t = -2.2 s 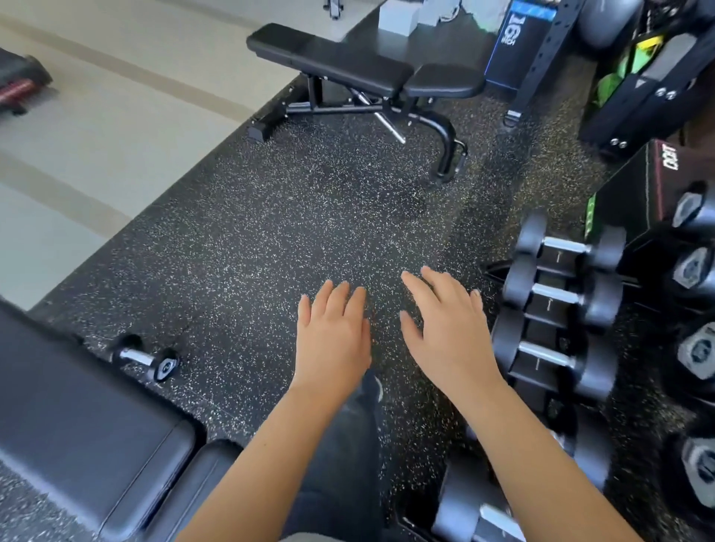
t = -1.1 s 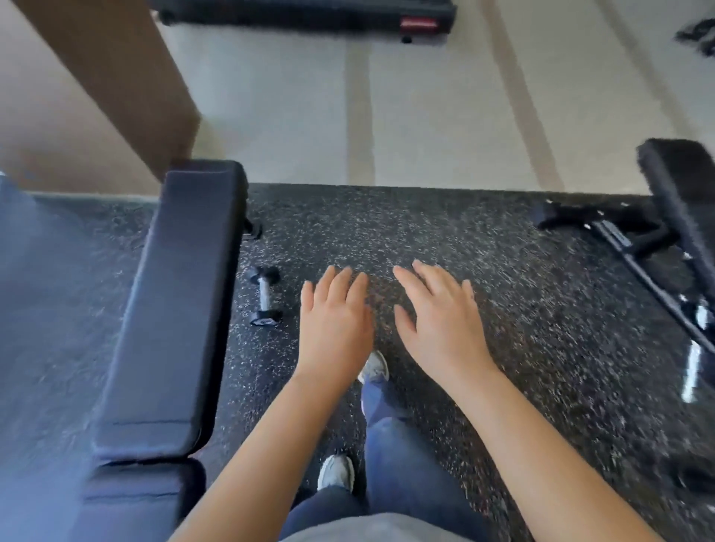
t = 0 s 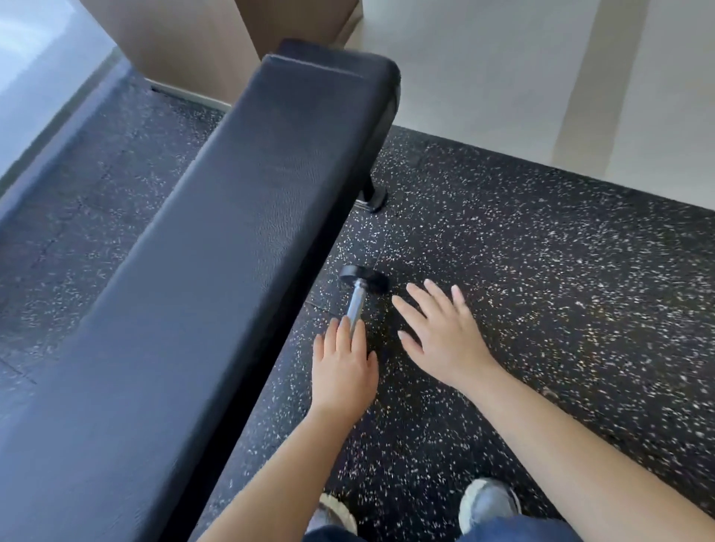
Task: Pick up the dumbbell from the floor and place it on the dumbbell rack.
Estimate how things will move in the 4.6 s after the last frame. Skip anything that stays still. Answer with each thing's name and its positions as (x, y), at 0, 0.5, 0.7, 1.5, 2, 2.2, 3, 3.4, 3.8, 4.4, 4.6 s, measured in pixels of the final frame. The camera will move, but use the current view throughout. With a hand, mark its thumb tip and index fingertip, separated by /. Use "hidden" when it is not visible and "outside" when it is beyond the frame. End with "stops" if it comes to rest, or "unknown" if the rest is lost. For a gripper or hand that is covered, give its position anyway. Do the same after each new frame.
small black dumbbell with chrome handle: (356, 302) (356, 302) (356, 302) (374, 320) (388, 339) (386, 352) (386, 355) (386, 355) (386, 354) (387, 360) (406, 362)
left hand: (373, 371)/(360, 338) (358, 333)/(341, 309) (357, 340)/(340, 320) (362, 360)/(343, 336) (358, 364)/(349, 336) (349, 362)/(346, 334) (350, 360)/(337, 332) (351, 359)/(338, 333) (352, 356)/(339, 329) (352, 339)/(352, 314) (367, 329)/(366, 301)
right hand: (401, 332)/(400, 302) (371, 327)/(364, 305) (361, 332)/(351, 311) (357, 345)/(362, 328) (361, 355)/(371, 341) (362, 359)/(370, 348) (381, 364)/(358, 346) (379, 364)/(358, 356) (379, 365)/(358, 355) (382, 368)/(356, 347) (396, 370)/(368, 336)

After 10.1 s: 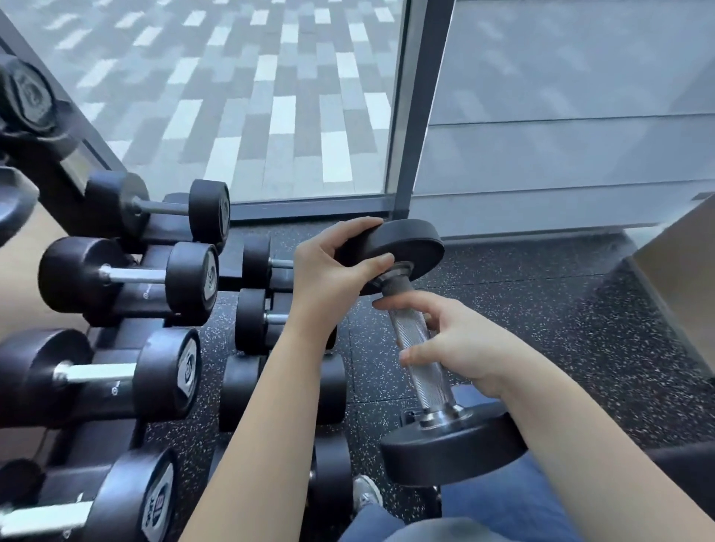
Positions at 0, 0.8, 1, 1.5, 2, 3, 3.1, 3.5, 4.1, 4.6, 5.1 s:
small black dumbbell with chrome handle: (417, 349) (426, 156) (429, 116) (335, 91) (243, 96) (108, 124) (84, 127) outside outside outside outside
left hand: (391, 259)/(387, 223) (385, 115)/(374, 88) (381, 84)/(367, 61) (292, 54)/(276, 32) (187, 71)/(166, 48) (40, 125)/outside (9, 125)/outside outside outside outside outside
right hand: (397, 358)/(368, 306) (418, 169)/(386, 143) (422, 129)/(392, 103) (331, 109)/(299, 85) (242, 114)/(203, 97) (116, 142)/(63, 128) (90, 147)/(31, 130) outside outside outside outside

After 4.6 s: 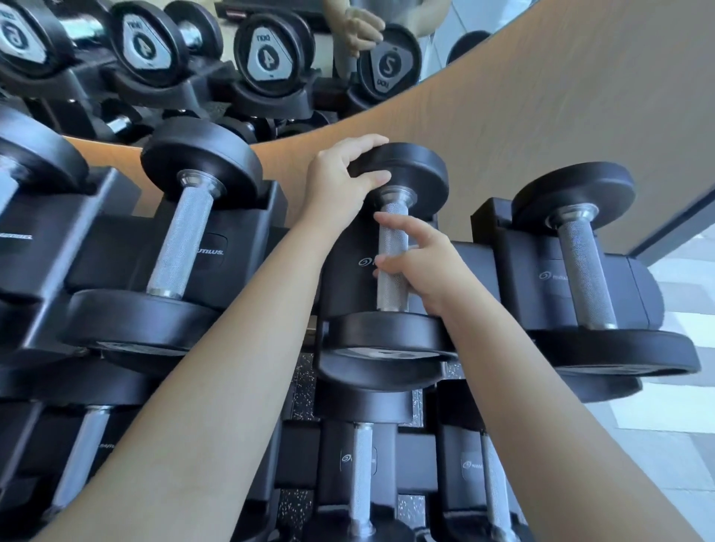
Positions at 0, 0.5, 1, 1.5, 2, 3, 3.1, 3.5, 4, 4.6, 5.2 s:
small black dumbbell with chrome handle: (392, 255) (391, 253) (391, 266) (396, 270) (397, 267) (390, 268) (388, 267) (387, 263) (396, 262) (386, 263) (389, 264)
left hand: (388, 176)/(390, 137) (385, 186)/(373, 150) (386, 328)/(383, 286) (375, 336)/(381, 303) (375, 331)/(380, 296) (337, 342)/(343, 307) (349, 347)/(355, 295) (366, 331)/(378, 290) (346, 348)/(347, 306) (381, 334)/(391, 292) (349, 342)/(354, 307)
right hand: (371, 262)/(368, 214) (374, 271)/(370, 229) (403, 304)/(397, 295) (413, 339)/(418, 311) (416, 342)/(422, 316) (389, 345)/(402, 303) (379, 342)/(393, 297) (398, 359)/(415, 321) (391, 342)/(404, 297) (414, 356)/(424, 324) (402, 345)/(411, 304)

